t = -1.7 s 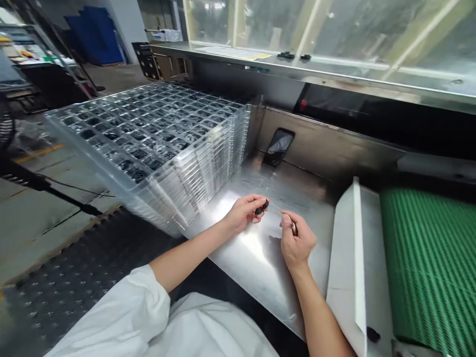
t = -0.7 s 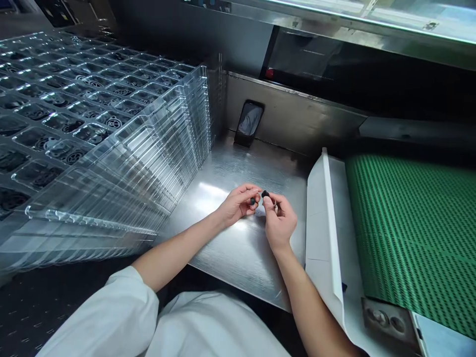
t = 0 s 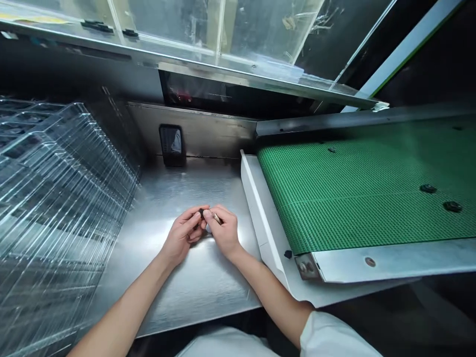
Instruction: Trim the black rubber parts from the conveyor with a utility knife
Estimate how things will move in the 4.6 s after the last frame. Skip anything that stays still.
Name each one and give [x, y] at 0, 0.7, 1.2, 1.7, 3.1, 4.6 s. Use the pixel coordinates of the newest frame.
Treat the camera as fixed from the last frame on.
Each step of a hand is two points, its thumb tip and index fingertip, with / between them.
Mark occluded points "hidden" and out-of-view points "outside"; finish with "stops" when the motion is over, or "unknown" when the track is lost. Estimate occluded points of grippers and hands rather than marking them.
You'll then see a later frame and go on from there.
small black rubber part: [202, 212] [198, 217] [198, 215] [198, 213] [191, 210] [196, 213]
left hand: [200, 214]/[207, 211] [198, 213]/[204, 209] [195, 213]/[205, 205] [194, 215]/[202, 210] [190, 211]/[195, 204] [193, 213]/[201, 209]
right hand: [204, 213]/[202, 224] [200, 216]/[199, 217] [198, 215]/[203, 205] [199, 214]/[201, 218] stops

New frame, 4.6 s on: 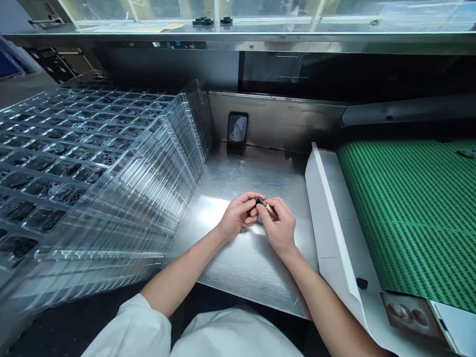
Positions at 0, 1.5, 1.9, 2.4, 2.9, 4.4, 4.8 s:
small black rubber part: hidden [245, 210] [249, 208] [254, 206] [259, 204] [255, 196] [255, 196]
left hand: [258, 200]/[263, 199] [254, 193]/[253, 202] [260, 199]/[258, 202] [263, 202]/[263, 206] [261, 204]/[263, 203] [255, 198]/[260, 193] [254, 198]/[260, 193]

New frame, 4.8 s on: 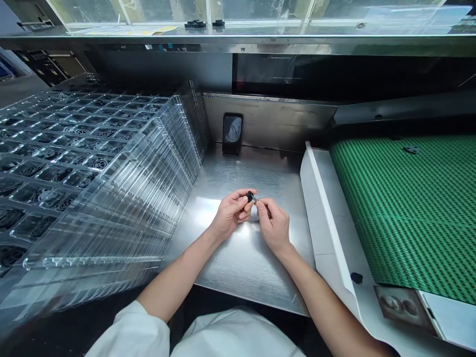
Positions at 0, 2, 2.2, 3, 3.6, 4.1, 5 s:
slim metal utility knife: [263, 207] hidden hidden hidden [243, 226] [250, 225] [247, 227]

